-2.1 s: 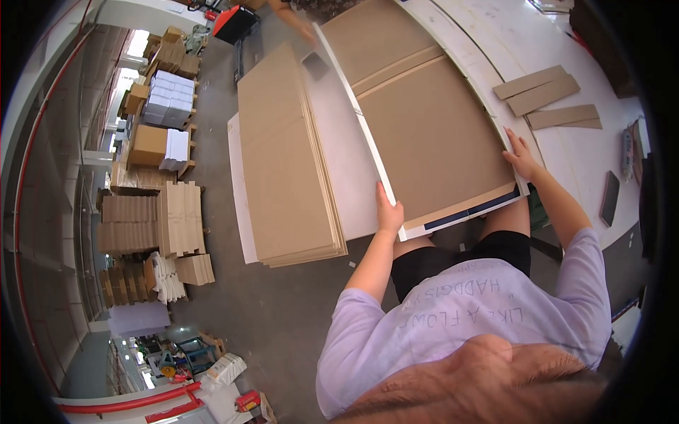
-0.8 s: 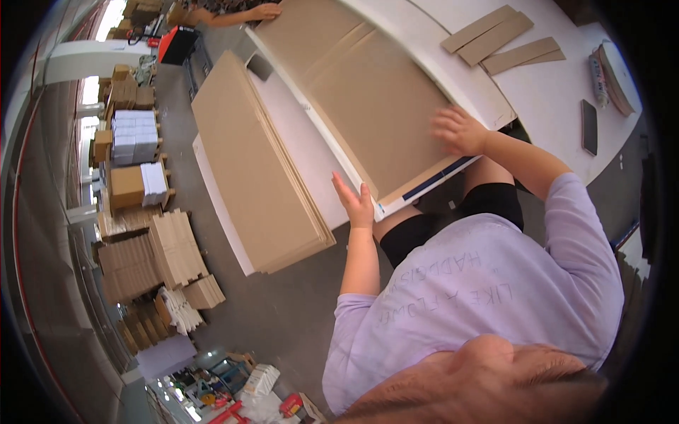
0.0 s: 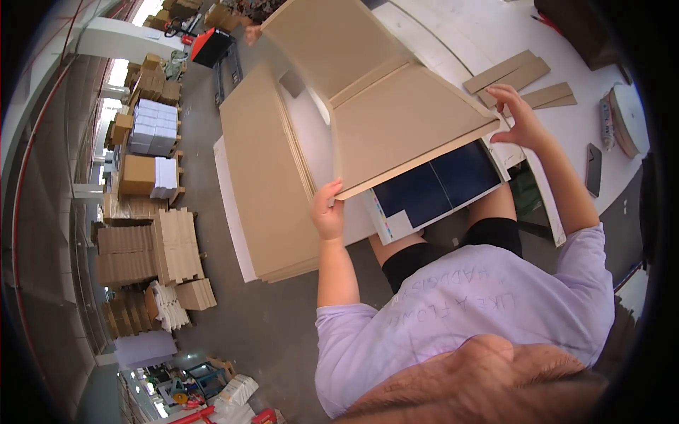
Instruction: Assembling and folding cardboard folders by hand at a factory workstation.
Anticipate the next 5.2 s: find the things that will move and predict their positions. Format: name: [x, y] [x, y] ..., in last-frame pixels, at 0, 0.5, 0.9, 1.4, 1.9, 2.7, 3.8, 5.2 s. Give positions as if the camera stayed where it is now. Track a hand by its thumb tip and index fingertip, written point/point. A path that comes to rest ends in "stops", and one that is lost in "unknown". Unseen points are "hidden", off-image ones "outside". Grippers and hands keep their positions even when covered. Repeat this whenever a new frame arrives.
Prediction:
brown cardboard folder: [377, 95] [374, 84] [371, 84] [367, 87] [360, 88] [351, 62] [348, 49] [380, 97]
left hand: [346, 193]/[337, 182] [315, 177]/[307, 178] [308, 172]/[298, 174] [313, 165]/[309, 169] [286, 144]/[285, 146] [297, 120]/[287, 116] [341, 74]/[334, 74] [374, 207]/[345, 187]
right hand: [492, 124]/[491, 99] [484, 104]/[485, 98] [483, 84]/[485, 80] [495, 77]/[492, 74] [460, 41]/[460, 36] [313, 95]/[319, 84] [411, 33]/[395, 21] [488, 133]/[478, 124]

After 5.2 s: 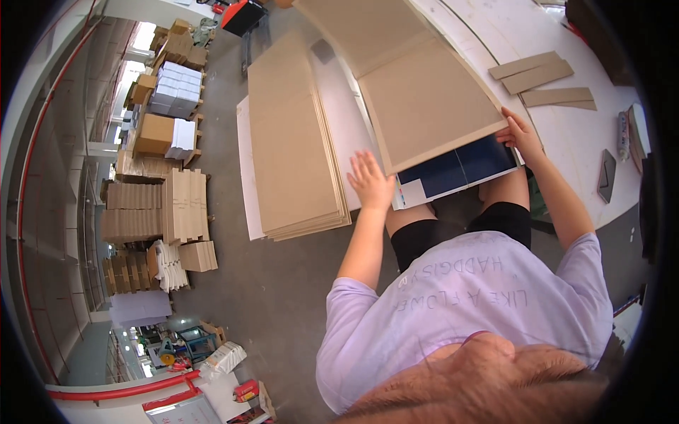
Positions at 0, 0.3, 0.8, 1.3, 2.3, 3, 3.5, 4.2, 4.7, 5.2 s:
brown cardboard folder: [408, 74] [404, 63] [258, 97] [287, 135] [289, 129] stops
left hand: [392, 175]/[366, 149] [437, 143]/[440, 123] [269, 172]/[275, 163] [298, 207]/[302, 199] [362, 187]/[348, 171] [379, 182]/[365, 171] [377, 184]/[365, 174] unknown
right hand: [510, 119]/[501, 110] [508, 104]/[503, 87] [537, 114]/[542, 101] [547, 126]/[553, 114] [543, 134]/[541, 125] [549, 143]/[548, 136] stops

